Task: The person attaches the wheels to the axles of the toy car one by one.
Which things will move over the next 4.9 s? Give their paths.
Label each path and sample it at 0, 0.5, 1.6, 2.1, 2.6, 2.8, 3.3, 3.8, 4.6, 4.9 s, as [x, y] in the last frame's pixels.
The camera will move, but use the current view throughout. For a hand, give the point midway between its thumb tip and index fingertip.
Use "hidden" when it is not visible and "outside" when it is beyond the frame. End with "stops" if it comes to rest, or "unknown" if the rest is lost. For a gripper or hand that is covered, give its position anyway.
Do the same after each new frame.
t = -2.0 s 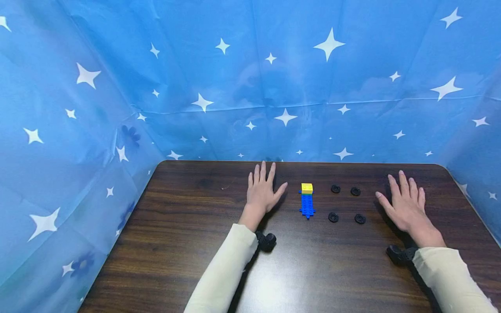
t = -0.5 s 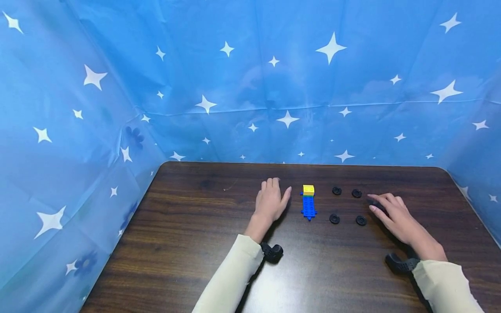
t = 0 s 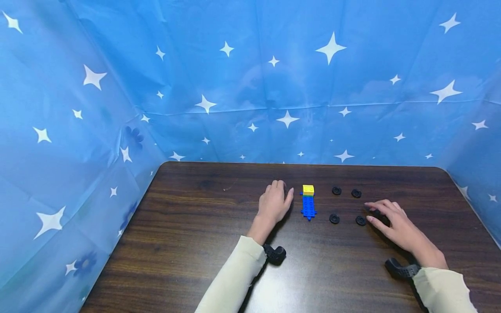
black toy wheel: [361, 221] [361, 221] [361, 221] [361, 220] [361, 220] [360, 220] [357, 209] [348, 203] [338, 196] [332, 193]
left hand: [281, 186] [285, 193] [293, 198] [297, 194] [297, 195] [296, 194] [295, 193] [295, 192] [299, 193] [299, 194]
right hand: [352, 207] [348, 212] [348, 216] [348, 216] [348, 215] [348, 215] [345, 206] [337, 200] [328, 194] [322, 192]

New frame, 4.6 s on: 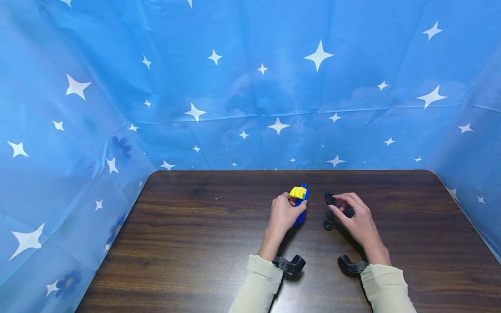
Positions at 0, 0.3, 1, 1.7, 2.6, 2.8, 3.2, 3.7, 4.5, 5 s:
blue and yellow toy car: [300, 203] [300, 204] [302, 206] [306, 208] [306, 208] [306, 209] [305, 210] [308, 210] [299, 206] [297, 204]
black toy wheel: [331, 201] [324, 199] [319, 198] [315, 200] [318, 200] [318, 201] [317, 203] [318, 202] [307, 196] [304, 193]
left hand: [292, 199] [292, 200] [295, 201] [297, 204] [299, 204] [300, 205] [299, 207] [299, 208] [291, 204] [289, 201]
right hand: [321, 199] [315, 198] [310, 197] [306, 198] [308, 198] [309, 198] [308, 200] [308, 199] [320, 200] [325, 210]

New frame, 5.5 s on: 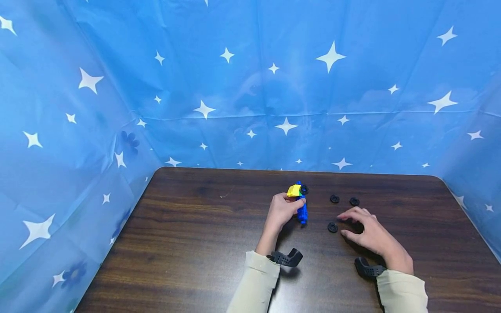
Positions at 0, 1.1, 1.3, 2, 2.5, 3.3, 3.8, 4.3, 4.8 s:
black toy wheel: [333, 228] [333, 227] [332, 227] [333, 226] [334, 219] [320, 214] [315, 215] stops
right hand: [327, 220] [323, 223] [323, 223] [323, 222] [324, 216] [312, 212] [307, 212] stops

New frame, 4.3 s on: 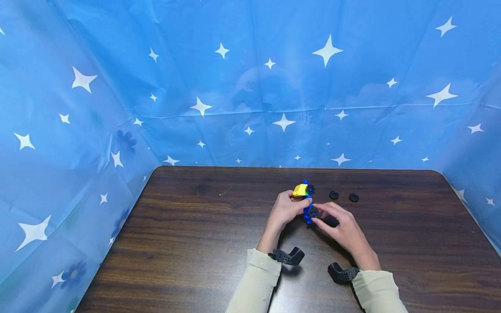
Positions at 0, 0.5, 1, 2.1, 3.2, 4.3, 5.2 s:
blue and yellow toy car: [306, 202] [306, 203] [304, 207] [304, 207] [303, 203] [314, 209] [303, 202]
black toy wheel: [313, 212] [313, 213] [310, 218] [308, 217] [305, 210] hidden [306, 187]
left hand: [297, 195] [298, 196] [298, 201] [297, 200] [298, 193] [304, 208] [298, 193]
right hand: [304, 209] [304, 211] [302, 215] [300, 214] [301, 214] [308, 211] [313, 204]

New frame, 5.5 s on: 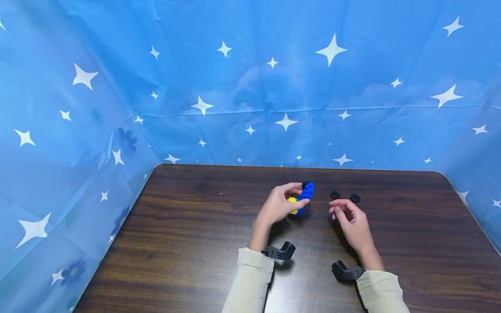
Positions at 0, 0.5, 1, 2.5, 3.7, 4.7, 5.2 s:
blue and yellow toy car: [301, 199] [298, 197] [295, 202] [289, 201] [291, 202] [296, 203] [298, 204]
black toy wheel: [305, 185] [298, 183] [297, 189] [289, 188] [289, 188] [294, 189] [296, 190]
black toy wheel: [355, 198] [355, 198] [355, 198] [354, 198] [351, 195] [333, 194] [322, 195]
left hand: [296, 189] [291, 190] [289, 196] [284, 194] [284, 193] [289, 195] [292, 196]
right hand: [322, 201] [348, 197] [349, 195] [343, 195] [340, 194] [324, 193] [314, 195]

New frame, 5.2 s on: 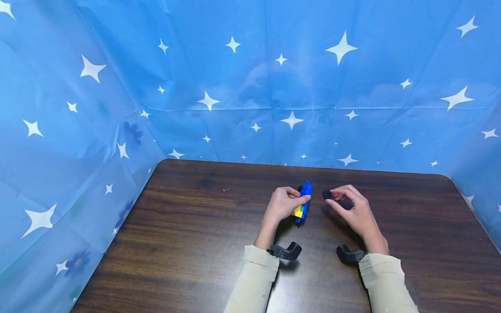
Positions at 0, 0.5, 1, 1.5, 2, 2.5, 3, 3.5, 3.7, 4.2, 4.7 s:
black toy wheel: [327, 195] [322, 195] [319, 196] [318, 198] [319, 197] [319, 196] [317, 197] [316, 198] [313, 197] [309, 192] [307, 191]
right hand: [318, 194] [314, 195] [310, 195] [310, 196] [309, 195] [310, 195] [309, 195] [308, 195] [310, 196] [326, 197] [335, 198]

